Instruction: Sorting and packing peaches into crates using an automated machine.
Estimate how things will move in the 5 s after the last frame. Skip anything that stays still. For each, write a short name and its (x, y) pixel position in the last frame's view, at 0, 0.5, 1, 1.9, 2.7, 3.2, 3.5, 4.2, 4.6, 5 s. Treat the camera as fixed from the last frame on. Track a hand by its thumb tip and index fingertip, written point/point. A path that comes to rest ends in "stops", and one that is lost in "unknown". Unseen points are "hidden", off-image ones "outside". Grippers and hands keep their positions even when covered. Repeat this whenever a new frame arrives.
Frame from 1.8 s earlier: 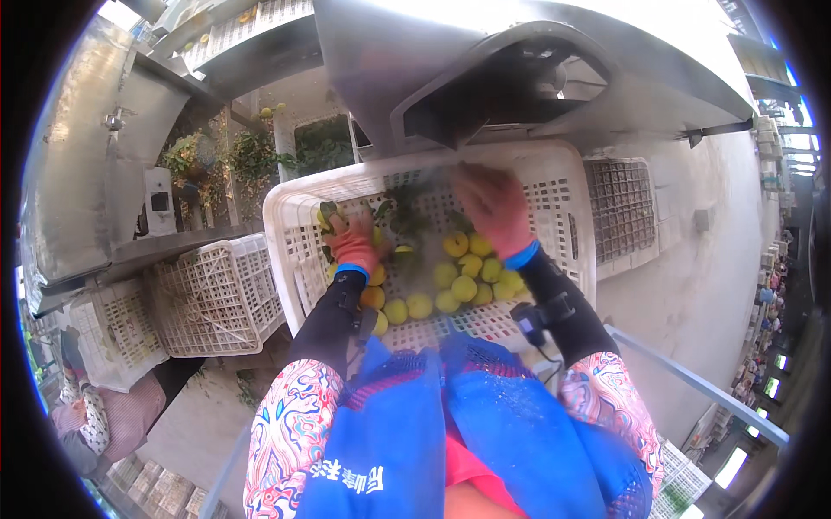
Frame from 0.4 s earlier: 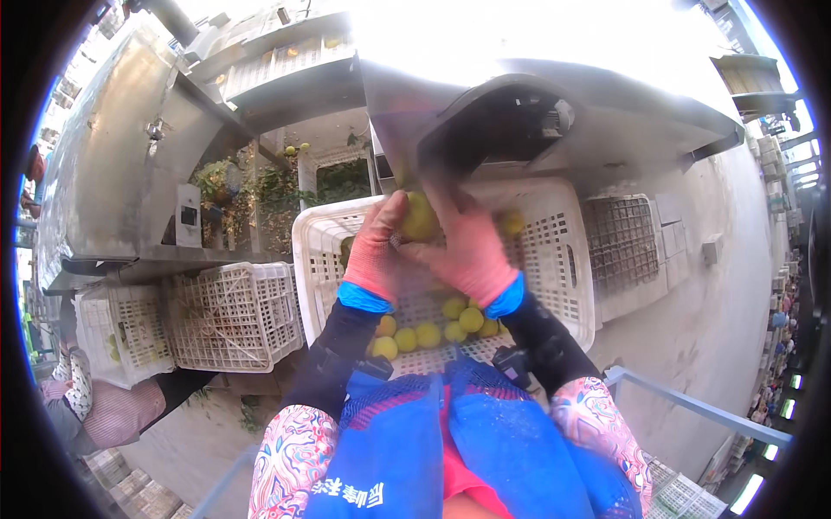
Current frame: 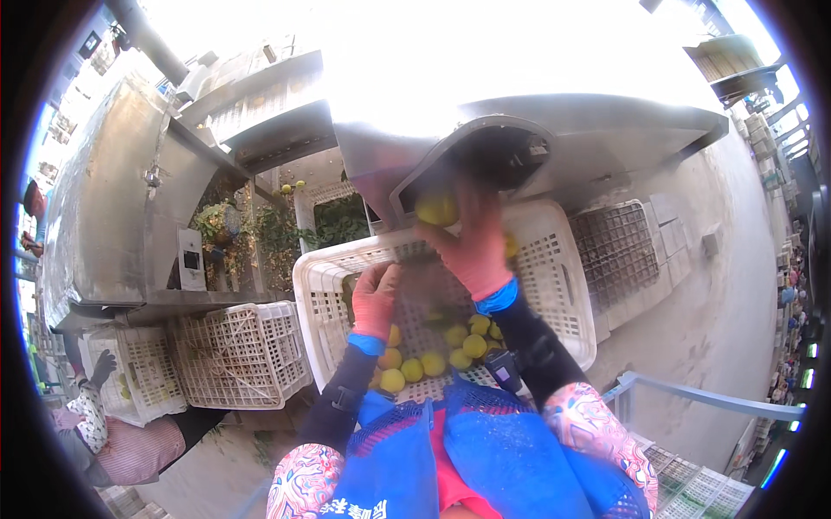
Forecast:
green peach: hidden hidden (414, 273) (409, 251) hidden hidden hidden hidden hidden hidden
yellow-green peach with leaves: hidden (377, 282) (414, 307) (416, 306) (436, 282) (445, 233) hidden hidden hidden hidden
yellow-green peach: hidden hidden hidden hidden hidden hidden hidden (434, 279) (432, 272) (434, 245)
golden yellow peach: hidden hidden hidden hidden hidden hidden hidden (409, 292) (394, 286) (396, 281)
left hand: (398, 271)/(390, 260) (397, 291)/(369, 272) (396, 270)/(420, 268) (375, 255)/(411, 244) (412, 252)/(430, 240) (406, 257)/(417, 236) (414, 327)/(407, 304) (401, 282)/(421, 275) (378, 287)/(406, 248) (364, 285)/(410, 240)
right hand: (422, 223)/(448, 170) (468, 285)/(479, 260) (466, 273)/(461, 263) (428, 184)/(456, 158) (430, 183)/(457, 146) (426, 251)/(470, 190) (443, 187)/(455, 152) (434, 293)/(436, 266) (424, 294)/(444, 228) (435, 265)/(456, 209)

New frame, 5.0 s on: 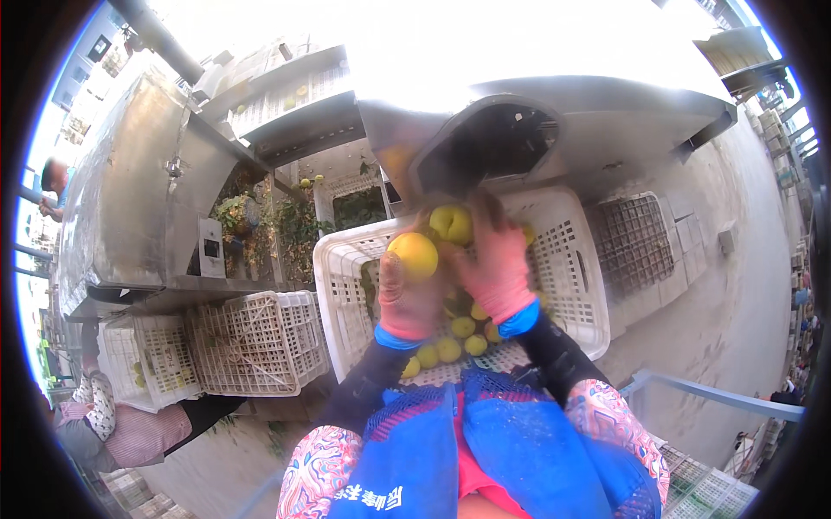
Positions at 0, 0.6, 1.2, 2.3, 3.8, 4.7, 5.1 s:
yellow-green peach: (451, 224) (458, 188) hidden hidden hidden hidden hidden
golden yellow peach: (413, 257) (427, 243) (460, 207) hidden hidden hidden hidden
yellow peach: (526, 235) (526, 235) hidden (495, 237) hidden hidden hidden
yellow-green peach: hidden hidden hidden hidden (422, 294) (436, 255) (458, 180)
left hand: (383, 259)/(427, 219) (409, 238)/(435, 213) (435, 245)/(439, 220) (467, 291)/(466, 267) (402, 255)/(441, 250) (424, 231)/(435, 213) (462, 290)/(459, 275)
right hand: (452, 244)/(471, 190) (450, 197)/(466, 159) (444, 218)/(471, 175) (494, 243)/(501, 219) (422, 260)/(443, 205) (427, 259)/(437, 204) (442, 186)/(482, 150)

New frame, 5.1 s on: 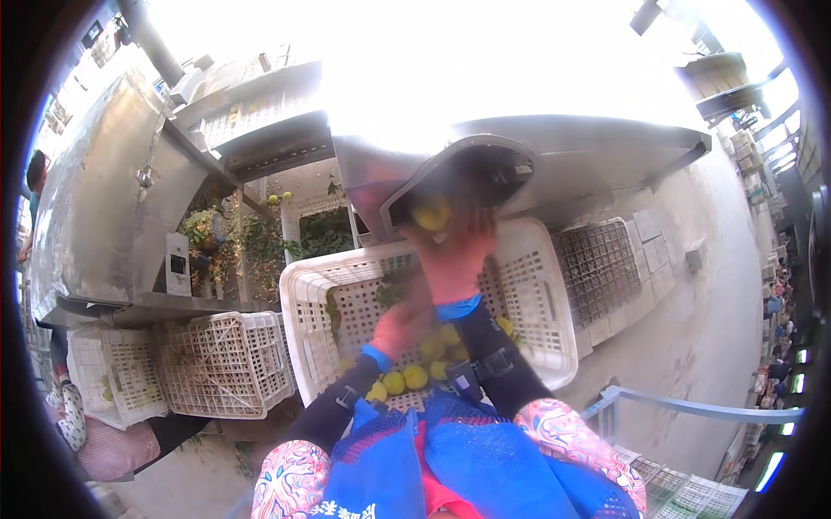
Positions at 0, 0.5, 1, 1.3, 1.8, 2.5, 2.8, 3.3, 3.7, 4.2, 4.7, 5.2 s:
yellow-green peach: hidden hidden (436, 308) (416, 282) (420, 284) (425, 232) (430, 228) (429, 228) (419, 215) hidden hidden hidden
green creased peach: hidden hidden (413, 312) (382, 290) (367, 297) (368, 289) (370, 287) (375, 287) (375, 288) (405, 288) hidden hidden
yellow-green peach: hidden hidden (414, 336) (394, 325) (383, 339) (385, 329) (386, 327) (391, 328) (390, 329) (385, 329) (401, 284) (400, 265)
left hand: (430, 319)/(427, 304) (449, 369)/(458, 338) (420, 334)/(417, 306) (354, 284)/(399, 272) (335, 297)/(384, 262) (347, 290)/(377, 262) (351, 289)/(378, 261) (363, 286)/(381, 264) (360, 284)/(385, 268) (377, 258)/(410, 263) (364, 261)/(402, 257) (370, 256)/(408, 246)
right hand: (415, 219)/(457, 184) (477, 311)/(482, 297) (432, 319)/(434, 301) (429, 274)/(418, 262) (407, 319)/(431, 246) (407, 242)/(448, 205) (419, 238)/(448, 200) (413, 238)/(453, 196) (411, 218)/(444, 181) (397, 310)/(404, 248) (424, 193)/(450, 175) (395, 291)/(410, 235)

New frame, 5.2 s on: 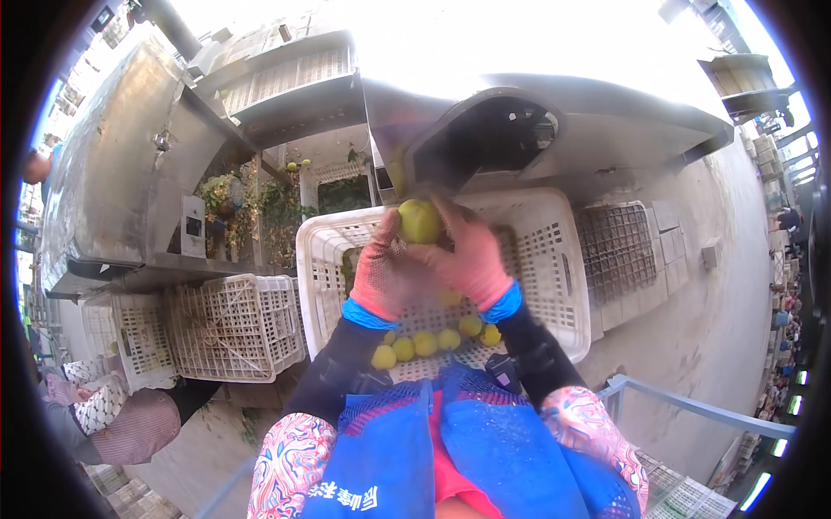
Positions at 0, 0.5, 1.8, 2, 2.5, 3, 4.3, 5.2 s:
yellow-green peach: (419, 221) (440, 190) hidden hidden hidden hidden hidden hidden
yellow-green peach: hidden hidden (421, 247) (427, 240) (446, 213) hidden hidden hidden
yellow-green peach: hidden hidden hidden hidden hidden hidden (413, 274) (427, 224)
left hand: (388, 210)/(428, 202) (399, 213)/(419, 203) (438, 258)/(433, 218) (430, 243)/(432, 218) (403, 206)/(422, 203) (429, 355)/(441, 337) (424, 253)/(429, 226) (397, 193)/(431, 194)
right hand: (413, 247)/(431, 191) (423, 206)/(457, 155) (446, 210)/(473, 158) (450, 175)/(462, 148) (423, 237)/(462, 177) (446, 195)/(467, 160) (426, 259)/(455, 199) (418, 254)/(442, 185)

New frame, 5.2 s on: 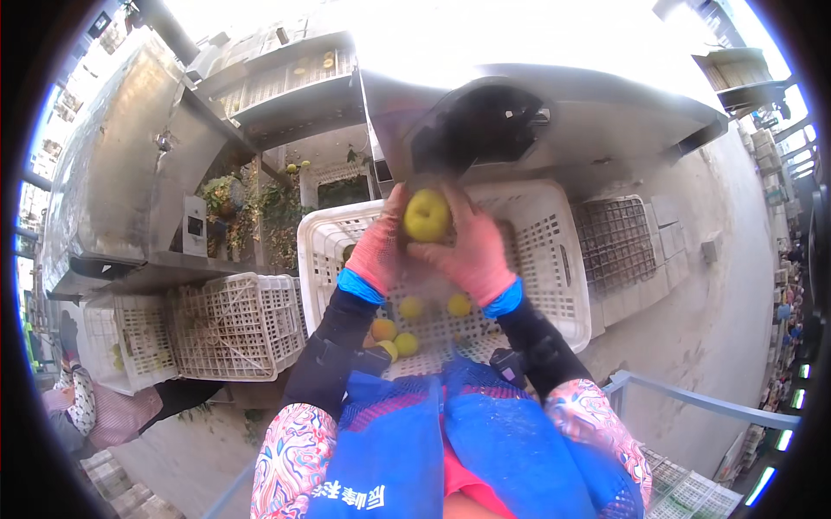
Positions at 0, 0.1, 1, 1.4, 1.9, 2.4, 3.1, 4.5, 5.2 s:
green creased peach: (410, 308) (410, 308) (415, 291) (398, 247) (396, 231) (405, 208) hidden hidden hidden
yellow peach: (458, 305) (458, 305) (455, 306) (434, 245) (448, 166) hidden hidden hidden hidden
yellow-green peach: hidden hidden hidden hidden hidden hidden hidden (397, 256) (393, 231)
orange-blushed peach: hidden hidden hidden hidden hidden hidden hidden (432, 265) (437, 210)
left hand: (396, 185)/(428, 187) (400, 178)/(426, 182) (428, 290)/(421, 292) (366, 240)/(418, 232) (365, 233)/(394, 209) (380, 189)/(420, 193) (391, 343)/(379, 322) (376, 243)/(412, 249) (348, 224)/(417, 204)
right hand: (417, 244)/(439, 176) (419, 244)/(444, 179) (456, 315)/(453, 300) (424, 273)/(439, 218) (437, 188)/(458, 146) (398, 249)/(420, 173) (440, 135)/(461, 100) (443, 252)/(426, 255) (424, 237)/(448, 176)

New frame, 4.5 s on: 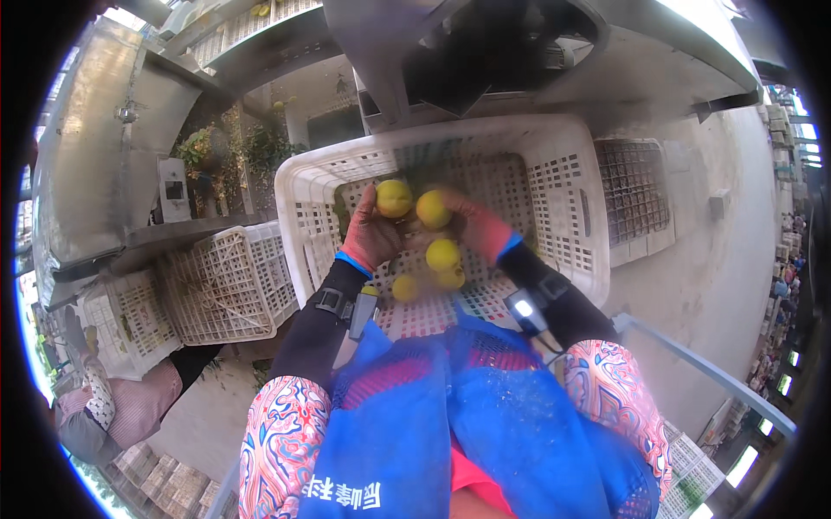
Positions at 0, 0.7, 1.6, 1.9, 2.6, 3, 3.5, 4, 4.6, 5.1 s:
yellow-green peach: (393, 199) (385, 177) (428, 141) hidden hidden hidden hidden hidden hidden hidden
orange-blushed peach: (434, 208) (441, 150) hidden hidden hidden hidden hidden hidden hidden hidden
yellow-green peach: hidden (512, 296) (512, 296) (502, 274) (493, 257) (452, 187) (467, 113) hidden hidden hidden
yellow peach: hidden hidden hidden hidden hidden (431, 209) (407, 176) (413, 166) hidden hidden
yellow creased peach: hidden hidden hidden hidden (468, 213) (404, 198) (350, 185) (352, 156) (397, 169) (430, 136)
left hand: (368, 185)/(410, 188) (328, 173)/(415, 142) (378, 122)/(440, 123) (444, 214)/(443, 192) (466, 227)/(468, 194) (389, 213)/(424, 181) (313, 207)/(386, 148) (303, 164)/(395, 128) (379, 186)/(390, 133) (398, 161)/(415, 118)
right hand: (447, 194)/(427, 196) (424, 183)/(455, 107) (406, 172)/(447, 98) (435, 86)/(471, 51) (493, 267)/(489, 243) (460, 220)/(456, 154) (458, 139)/(488, 78) (415, 190)/(421, 121) (437, 84)/(455, 49) (410, 162)/(455, 98)

